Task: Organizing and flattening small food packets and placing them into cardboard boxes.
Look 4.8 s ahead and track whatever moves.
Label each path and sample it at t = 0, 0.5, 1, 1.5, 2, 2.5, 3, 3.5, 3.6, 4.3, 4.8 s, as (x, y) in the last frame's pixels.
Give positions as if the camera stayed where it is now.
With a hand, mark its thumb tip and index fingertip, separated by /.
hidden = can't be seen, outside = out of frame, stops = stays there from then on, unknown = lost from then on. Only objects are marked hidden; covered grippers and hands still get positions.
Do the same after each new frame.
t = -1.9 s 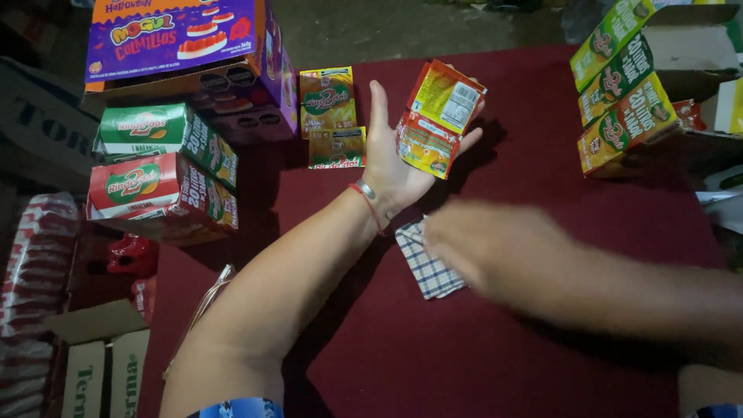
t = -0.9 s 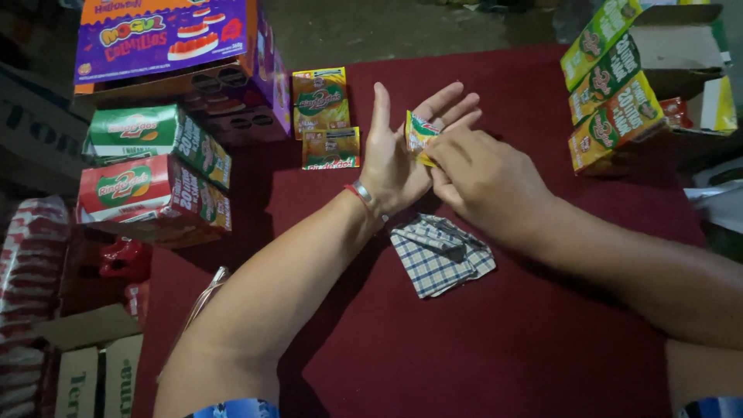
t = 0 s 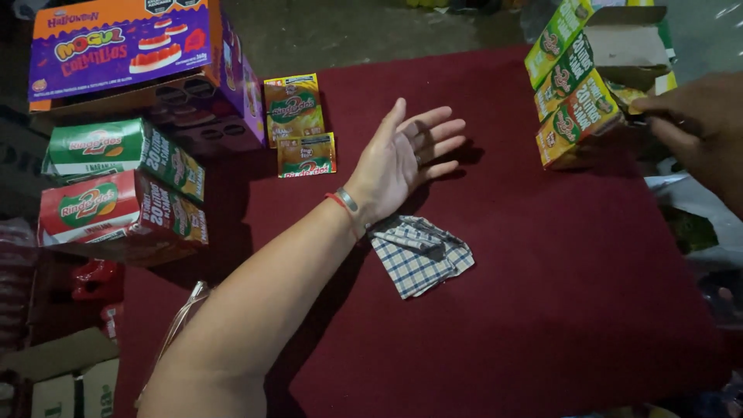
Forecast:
yellow and red drink-mix packet: (306, 156) (306, 156) (306, 156) (306, 156) (305, 162) (308, 140) (391, 125) (386, 116) (381, 115) (379, 112) (374, 112)
blue and white checked cloth: (420, 255) (420, 255) (410, 255) (364, 125) (351, 117) (352, 112) (421, 168) (414, 127) (408, 135) (401, 148) (400, 146)
left hand: (399, 102)/(451, 110) (416, 111)/(457, 119) (415, 114)/(443, 117) (451, 157)/(466, 153) (450, 173)/(458, 191) (448, 161)/(459, 181) (341, 92)/(412, 82) (340, 93)/(420, 90) (334, 89)/(417, 86) (322, 81)/(412, 74) (319, 80)/(407, 73)
right hand: (652, 120)/(643, 95) (653, 93)/(629, 89) (422, 272)/(398, 211) (357, 101)/(348, 99) (339, 133)/(338, 127) (334, 128)/(338, 123) (406, 174)/(409, 148) (394, 160)/(375, 136) (383, 181)/(368, 147) (374, 190)/(363, 142) (374, 187)/(365, 137)

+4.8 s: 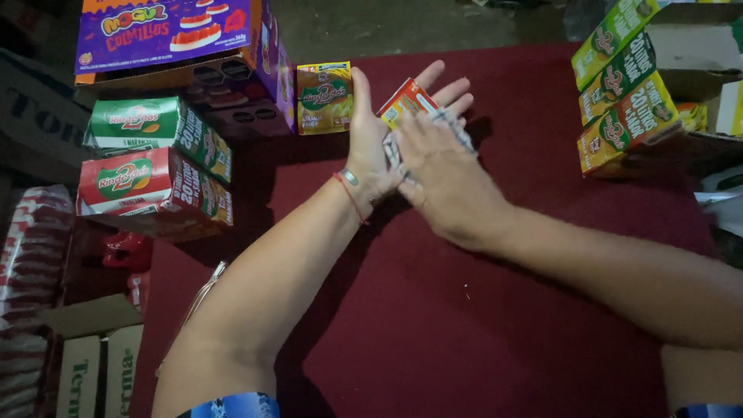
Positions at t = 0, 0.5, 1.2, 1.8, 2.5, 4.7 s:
yellow and red drink-mix packet: (407, 104) (413, 108) (436, 104) (437, 98) (418, 104) (705, 106)
blue and white checked cloth: (432, 142) (426, 131) (464, 111) (503, 65) (463, 109) (458, 292)
left hand: (355, 69)/(445, 66) (371, 75)/(447, 90) (401, 69)/(446, 89) (425, 87)/(448, 80) (384, 75)/(464, 93) (454, 112)/(471, 108)
right hand: (401, 182)/(396, 130) (420, 160)/(425, 102) (447, 120)/(456, 111) (504, 57)/(505, 41) (420, 152)/(419, 94) (704, 91)/(702, 85)

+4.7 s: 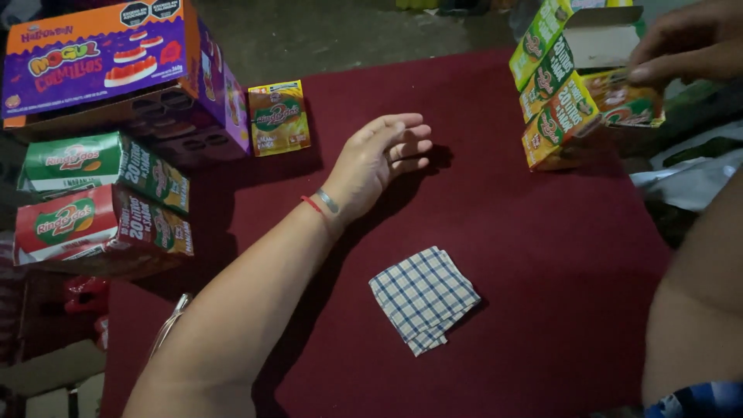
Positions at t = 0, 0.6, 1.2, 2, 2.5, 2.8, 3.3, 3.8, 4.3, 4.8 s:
yellow and red drink-mix packet: (627, 99) (616, 113) hidden hidden hidden hidden hidden hidden hidden hidden
yellow and red drink-mix packet: (279, 117) (279, 117) (279, 117) (308, 98) (394, 138) (398, 138) (384, 130) (383, 115) (380, 137) (379, 159)
blue and white checked cloth: (424, 298) (424, 298) (424, 298) (424, 298) (424, 298) (424, 298) (406, 209) (356, 152) (386, 102) (366, 109)
left hand: (401, 123)/(418, 118) (405, 128)/(420, 123) (405, 130)/(418, 130) (419, 147)/(434, 148) (343, 89)/(424, 112) (370, 98)/(416, 100) (325, 91)/(400, 96) (314, 91)/(387, 101) (323, 88)/(403, 94) (329, 90)/(404, 94)
right hand: (625, 85)/(624, 80) (611, 101)/(619, 105) (365, 124)/(364, 111) (335, 94)/(338, 86) (426, 88)/(431, 87) (410, 155)/(417, 118) (430, 224)/(410, 202) (355, 178)/(345, 127) (379, 123)/(385, 68) (367, 125)/(366, 69)

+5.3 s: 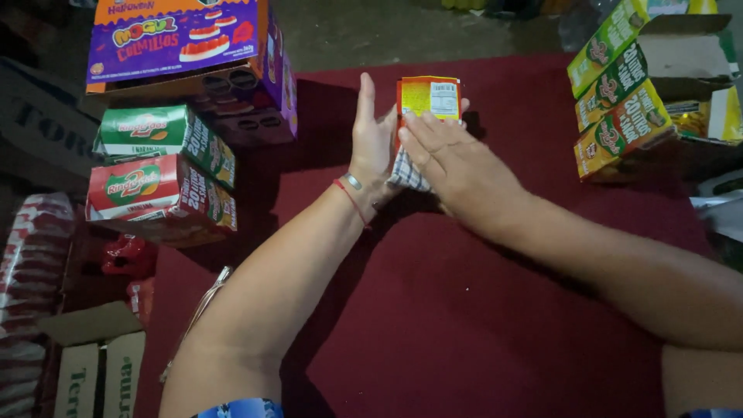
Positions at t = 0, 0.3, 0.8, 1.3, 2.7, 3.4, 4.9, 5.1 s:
yellow and red drink-mix packet: (430, 109) (415, 115) (454, 131) (446, 119) (436, 140) (431, 120) (621, 66) (709, 63)
blue and white checked cloth: (410, 170) (453, 136) (500, 70) (402, 187) (443, 91) (477, 81) (467, 237) (467, 237)
left hand: (370, 75)/(453, 91) (382, 77)/(431, 90) (429, 95)/(475, 103) (380, 76)/(472, 115) (393, 79)/(475, 103) (387, 72)/(452, 89) (421, 90)/(456, 106) (437, 105)/(460, 111)
right hand: (423, 172)/(403, 134) (457, 141)/(444, 114) (498, 96)/(510, 73) (395, 206)/(394, 136) (434, 110)/(449, 52) (466, 94)/(475, 97) (608, 75)/(596, 53) (738, 80)/(727, 63)

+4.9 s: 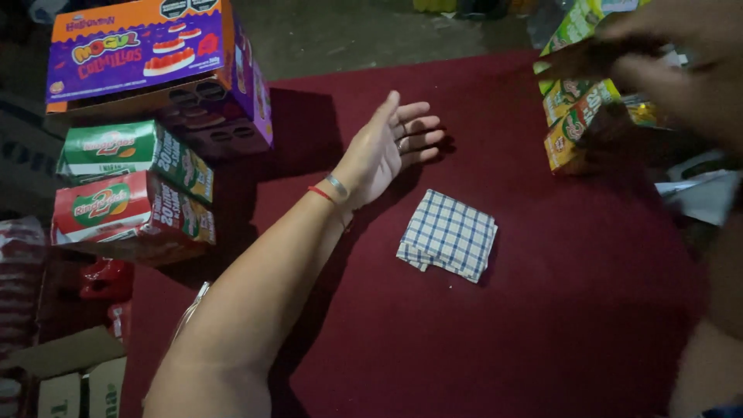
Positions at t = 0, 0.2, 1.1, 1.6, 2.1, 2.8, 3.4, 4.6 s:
yellow and red drink-mix packet: (580, 60) (665, 53) (648, 110) (647, 110) hidden hidden hidden hidden
yellow-orange drink-mix box: (586, 130) (586, 130) (586, 130) (586, 130) (586, 130) (586, 130) (603, 121) (607, 120)
dark green drink-mix box: (565, 95) (565, 95) (565, 95) (565, 95) (565, 95) (586, 77) (600, 64) (600, 64)
left hand: (393, 92)/(429, 106) (409, 107)/(433, 111) (418, 120)/(437, 118) (421, 122)/(439, 121) (421, 123)/(440, 121) (425, 123)/(441, 122) stops
right hand: (569, 70)/(556, 48) (692, 68)/(681, 52) (680, 108)/(658, 100) (652, 100)/(638, 90) (639, 103)/(630, 113) unknown

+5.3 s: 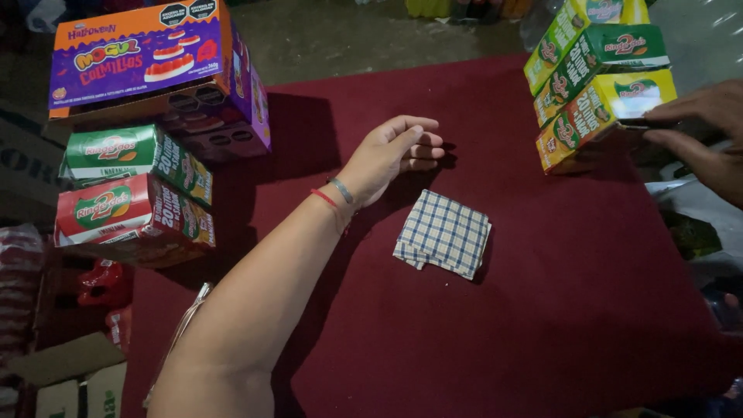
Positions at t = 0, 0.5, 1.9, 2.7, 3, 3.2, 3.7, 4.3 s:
yellow-orange drink-mix box: (590, 122) (590, 121) (587, 124) (595, 121) (565, 138) stops
red drink-mix box: (132, 219) (132, 219) (132, 219) (132, 219) (132, 219) (132, 219) (122, 223) (125, 234)
right hand: (651, 147)/(651, 109) (642, 147)/(648, 106) (582, 141)/(691, 69) (589, 134)/(694, 72) (564, 132)/(606, 100) (434, 189)/(424, 95) (170, 260)/(124, 166) (176, 267)/(147, 204)

